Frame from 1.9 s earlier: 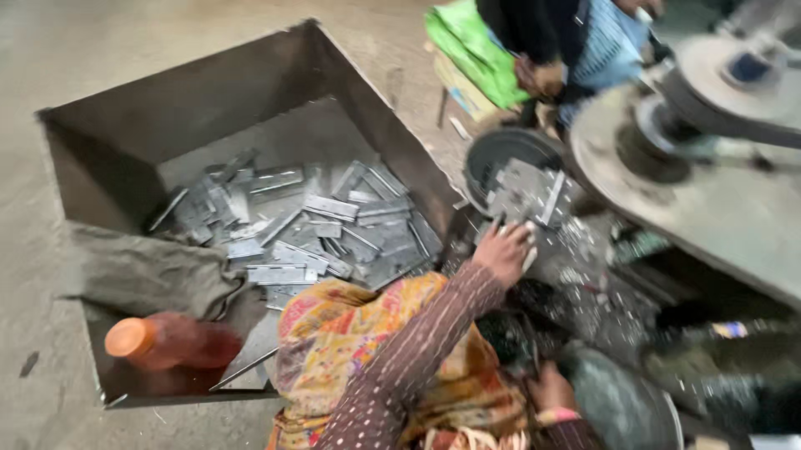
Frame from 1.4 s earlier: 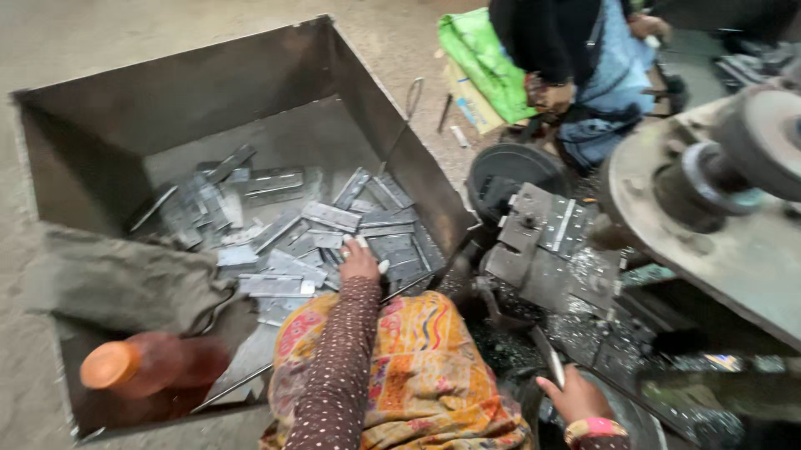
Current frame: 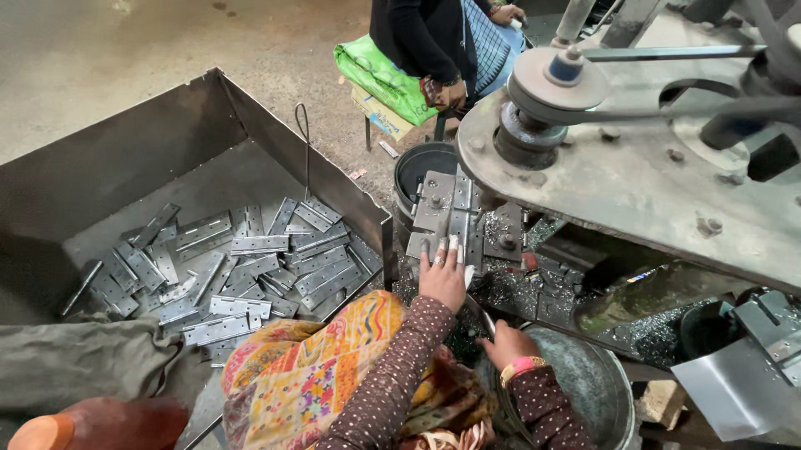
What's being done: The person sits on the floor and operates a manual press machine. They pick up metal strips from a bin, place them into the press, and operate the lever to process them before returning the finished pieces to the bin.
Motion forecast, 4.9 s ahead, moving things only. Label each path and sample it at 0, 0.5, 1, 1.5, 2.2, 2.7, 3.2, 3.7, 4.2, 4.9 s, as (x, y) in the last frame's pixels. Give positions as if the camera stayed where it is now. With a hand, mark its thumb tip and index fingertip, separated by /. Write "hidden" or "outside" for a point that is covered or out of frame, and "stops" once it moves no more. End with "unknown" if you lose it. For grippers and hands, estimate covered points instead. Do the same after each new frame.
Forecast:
metal press lever: (486, 321) (486, 314) (488, 318) (488, 313) (486, 338) (490, 314) (490, 316) (493, 322) (485, 333) (489, 312)
steel hinge strip: (461, 228) (458, 222) (460, 214) (461, 204) (460, 190) (466, 235) (446, 243) (459, 247) (462, 223) (462, 210)
left hand: (460, 274)/(456, 262) (463, 269)/(458, 259) (457, 260)/(454, 244) (461, 249)/(458, 243) (466, 228)/(460, 221) (465, 273)/(461, 253) (477, 249)/(474, 243) (462, 276)/(448, 264) (465, 264)/(460, 251) (462, 252)/(459, 243)
right hand: (479, 343)/(499, 338) (483, 339)/(502, 329) (481, 337)/(500, 329) (484, 340)/(502, 333) (479, 350)/(494, 347) (489, 318)/(503, 311) (488, 322)/(502, 316) (483, 329)/(501, 320) (482, 353)/(499, 345) (484, 337)/(502, 328)

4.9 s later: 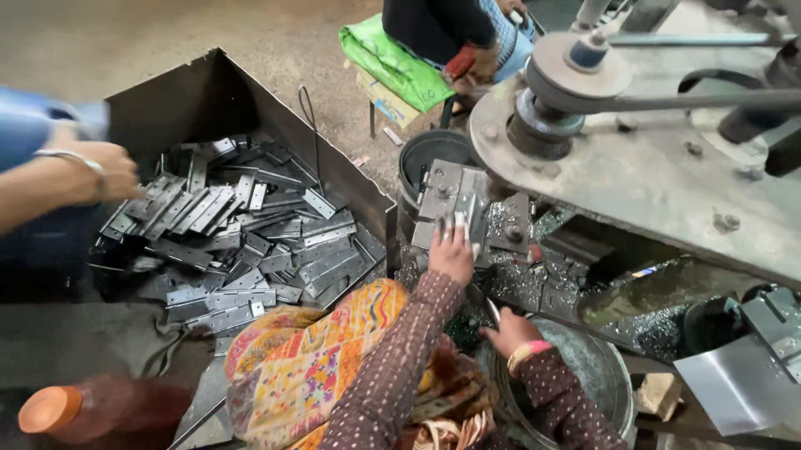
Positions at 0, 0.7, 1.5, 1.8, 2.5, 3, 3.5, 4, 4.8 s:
metal press lever: (491, 311) (479, 333) (498, 326) (488, 312) (492, 313) (494, 315) (490, 316) (494, 321) (505, 322)
steel hinge strip: hidden (322, 230) (322, 230) (322, 230) (324, 229) (328, 231) (341, 229) (441, 233) (487, 297)
left hand: (466, 251)/(463, 241) (470, 246)/(465, 228) (430, 238)/(429, 227) (335, 257)/(328, 237) (325, 256)/(323, 237) (327, 261)/(324, 243) (337, 239)/(329, 225) (440, 259)/(442, 245) (476, 325)/(477, 298)
right hand: (485, 336)/(503, 327) (475, 354)/(490, 351) (486, 341)/(509, 335) (488, 337)/(513, 332) (491, 339)/(515, 334) (490, 340)/(514, 336) (487, 341)/(510, 336) (484, 340)/(507, 334) (508, 309)/(502, 305)

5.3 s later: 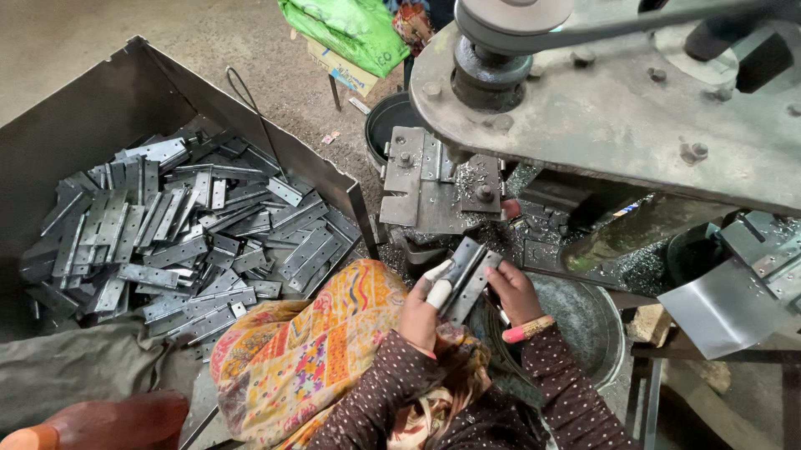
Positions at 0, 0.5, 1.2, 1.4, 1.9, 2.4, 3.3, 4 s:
metal press lever: (476, 283) (476, 283) (467, 273) (466, 291) (465, 295) (467, 280) (471, 282) (468, 308)
steel hinge strip: (464, 280) (435, 223) (433, 196) (433, 192) (431, 193) (432, 179) (434, 174) (430, 167)
left hand: (448, 286)/(451, 268) (431, 244)/(412, 223) (443, 229)/(434, 219) (441, 230)/(435, 218) (438, 229)/(431, 218) (440, 217)/(430, 201) (439, 217)/(435, 207) (447, 205)/(432, 181)
right hand: (487, 269)/(479, 267) (482, 267)/(480, 254) (464, 278)/(478, 265) (460, 311)/(477, 289) (466, 316)/(480, 302) (469, 308)/(484, 295) (468, 308)/(485, 295) (464, 324)/(477, 316)

